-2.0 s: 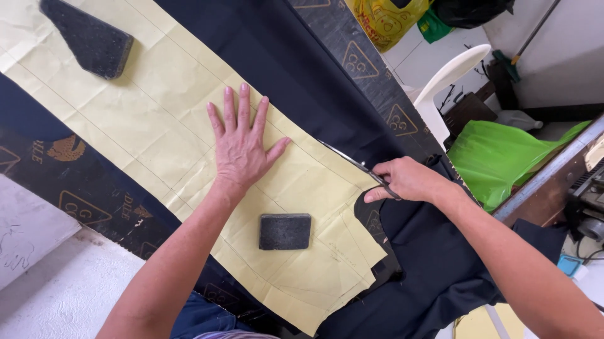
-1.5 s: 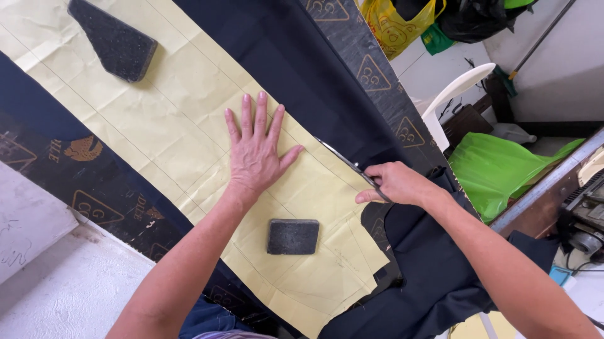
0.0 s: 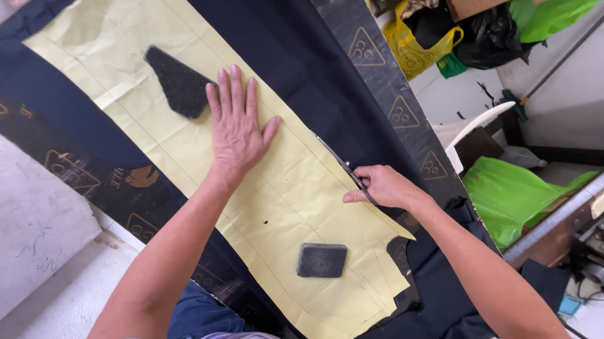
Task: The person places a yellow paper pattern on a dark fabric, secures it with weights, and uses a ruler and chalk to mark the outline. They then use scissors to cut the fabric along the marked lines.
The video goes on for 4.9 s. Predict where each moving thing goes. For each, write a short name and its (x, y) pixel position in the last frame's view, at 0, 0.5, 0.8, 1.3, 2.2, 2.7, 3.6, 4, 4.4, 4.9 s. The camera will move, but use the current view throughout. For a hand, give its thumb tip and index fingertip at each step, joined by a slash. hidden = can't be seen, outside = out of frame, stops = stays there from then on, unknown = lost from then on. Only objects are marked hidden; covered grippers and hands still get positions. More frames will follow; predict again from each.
metal tailor's scissors: (346, 168) (335, 154) (324, 144) (311, 132) (288, 106) (277, 96) (259, 77) (243, 60) (218, 37) (214, 35)
left hand: (281, 114)/(252, 73) (248, 94)/(229, 63) (217, 57)/(175, 5) (218, 59)/(182, 6) (218, 54)/(181, 14) (158, 16)/outside (146, 10)/outside (145, 13)/outside (142, 12)/outside (144, 12)/outside
right hand: (341, 199)/(373, 184) (331, 186)/(361, 174) (321, 177)/(346, 168) (306, 162)/(332, 157) (284, 142)/(303, 134) (271, 130)/(291, 124) (252, 113)/(273, 108) (233, 97)/(257, 95) (209, 76)/(236, 74) (204, 71)/(230, 71)

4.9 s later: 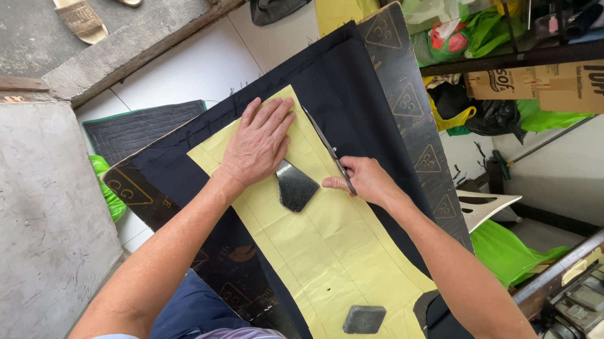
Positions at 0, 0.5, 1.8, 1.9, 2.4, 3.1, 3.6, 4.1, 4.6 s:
metal tailor's scissors: (333, 153) (320, 142) (376, 202) (384, 252) outside outside outside outside outside
wide navy fabric offcut: (363, 127) (363, 127) (363, 127) (355, 145) (386, 210) (470, 336) outside stops
left hand: (289, 138)/(294, 112) (289, 138)/(295, 111) (323, 114)/(336, 85) (358, 111)/(367, 67) (457, 250)/(449, 219) outside (303, 323)/(316, 308) (110, 144)/(85, 110) outside/(289, 336)
right hand: (325, 184)/(339, 180) (303, 173)/(328, 167) (350, 232)/(365, 232) (358, 280)/(369, 280) outside outside outside outside outside

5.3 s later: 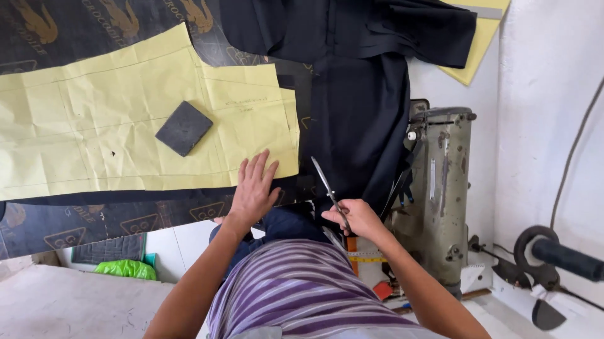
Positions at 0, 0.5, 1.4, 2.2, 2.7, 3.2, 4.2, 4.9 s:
metal tailor's scissors: (331, 195) (330, 182) (332, 182) (354, 161) (339, 138) (338, 129) (339, 140) (317, 173)
left hand: (278, 188)/(276, 162) (277, 153)/(273, 151) (286, 121)/(283, 104) (286, 136)/(287, 121) (294, 138)/(291, 118) (294, 140)/(292, 118) (292, 141)/(287, 120) (282, 191)/(275, 182)
right hand: (324, 214)/(332, 216) (334, 203)/(343, 203) (341, 197)/(350, 202) (355, 183)/(361, 183) (351, 155)/(356, 151) (354, 148)/(357, 140) (351, 162)/(360, 156) (336, 192)/(337, 182)

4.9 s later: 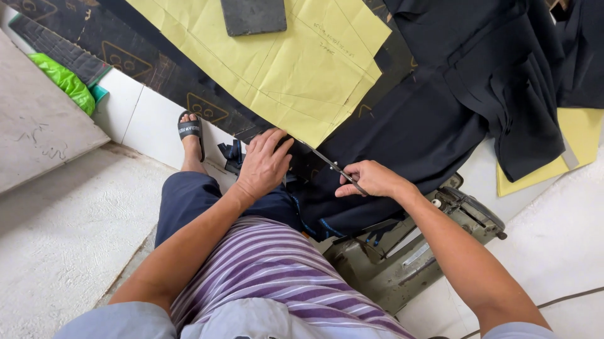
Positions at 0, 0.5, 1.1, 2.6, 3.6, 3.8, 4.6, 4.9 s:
metal tailor's scissors: (335, 167) (332, 168) (323, 161) (315, 158) (296, 148) (298, 149) (286, 144) (277, 140)
narrow navy fabric strip: (281, 153) (289, 156) (278, 139) (278, 139) (258, 135) (263, 139) stops
left hand: (291, 154)/(292, 142) (293, 147)/(294, 158) (279, 122)/(275, 124) (286, 142)/(276, 98) (269, 136)/(247, 111) (261, 131)/(259, 133) (263, 136)/(266, 140) (262, 139)/(266, 142)
right hand: (338, 197)/(344, 188) (334, 196)/(341, 186) (326, 193)/(332, 182) (317, 189)/(324, 179) (297, 180)/(308, 172) (299, 179)/(311, 173) (285, 175)/(297, 170) (275, 170)/(286, 165)

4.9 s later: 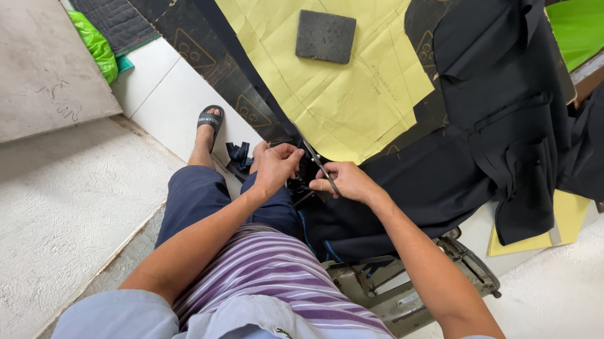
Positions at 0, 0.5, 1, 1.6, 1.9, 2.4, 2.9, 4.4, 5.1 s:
metal tailor's scissors: (315, 158) (314, 156) (312, 156) (306, 152) (305, 151) (310, 144) (302, 141) (275, 107) (257, 80)
narrow navy fabric strip: (299, 156) (287, 137) (288, 137) (286, 138) (286, 137) (285, 134) (287, 138) (276, 131) (276, 132)
left hand: (299, 153)/(301, 157) (283, 129)/(284, 133) (289, 129)/(290, 135) (288, 131)/(290, 138) (287, 132)/(289, 138) (284, 130)/(284, 139) (285, 130)/(285, 138) (278, 135)/(276, 145) (276, 135)/(273, 143)
right hand: (309, 186)/(317, 183) (309, 184)/(319, 182) (305, 182)/(313, 180) (294, 177)/(311, 180) (291, 179)/(314, 185) (312, 171)/(316, 168) (298, 169)/(301, 162) (267, 134)/(279, 134) (244, 105)/(260, 109)

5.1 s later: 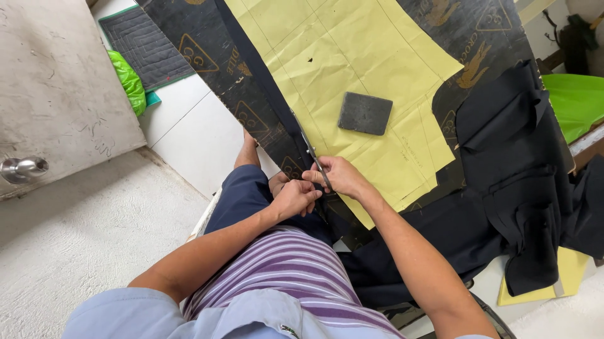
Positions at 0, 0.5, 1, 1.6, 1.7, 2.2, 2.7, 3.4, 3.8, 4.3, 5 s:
metal tailor's scissors: (311, 153) (304, 139) (299, 128) (290, 109) (286, 102) (275, 81) (267, 62) (251, 38) (238, 15) outside outside
narrow navy fabric strip: (318, 191) (316, 191) (280, 114) (278, 110) (277, 111) (271, 103) (272, 100) (269, 92) (266, 89) (267, 88) (241, 61)
left hand: (318, 194)/(315, 202) (317, 193)/(313, 202) (278, 102)/(276, 111) (276, 106)/(277, 114) (276, 106)/(277, 113) (275, 106)/(275, 114) (273, 104)/(274, 116) (274, 104)/(272, 117) (274, 100)/(271, 113) (274, 101)/(270, 111) (206, 26)/(203, 21)
right hand: (301, 175)/(311, 176) (293, 160)/(305, 162) (291, 154)/(299, 153) (280, 136)/(291, 136) (276, 126)/(286, 127) (265, 109)/(278, 109) (257, 91)/(272, 93) (240, 61)/(256, 68) (224, 42)/(243, 50) (212, 27)/(234, 35) (208, 20)/(229, 26)

